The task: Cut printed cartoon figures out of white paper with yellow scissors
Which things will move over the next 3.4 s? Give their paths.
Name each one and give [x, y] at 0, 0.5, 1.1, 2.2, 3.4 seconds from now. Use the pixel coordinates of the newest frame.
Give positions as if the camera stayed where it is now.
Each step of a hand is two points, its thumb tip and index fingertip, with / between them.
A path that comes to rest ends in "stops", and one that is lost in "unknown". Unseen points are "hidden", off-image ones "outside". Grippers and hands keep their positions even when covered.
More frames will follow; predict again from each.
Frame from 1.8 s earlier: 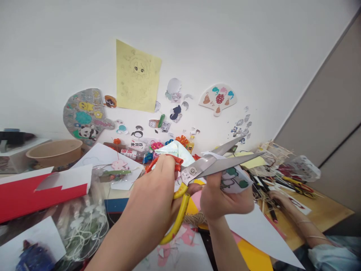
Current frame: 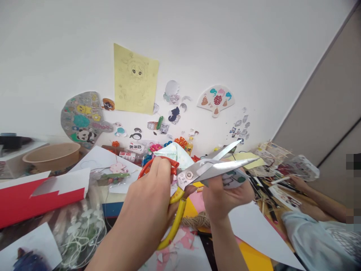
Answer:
white paper with printed cartoon figure: [232, 178] [236, 178] [244, 180] [237, 172] [236, 176]
right hand: [209, 167]/[209, 174] [209, 166]/[212, 179] [213, 168]/[216, 178] [215, 168]/[219, 179] [210, 170]/[213, 181]

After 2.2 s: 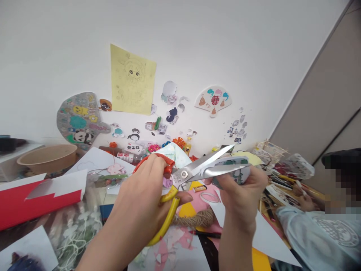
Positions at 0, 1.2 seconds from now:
left hand: [175, 186]/[167, 179] [186, 187]/[168, 187]
right hand: [212, 168]/[216, 178] [207, 170]/[209, 181]

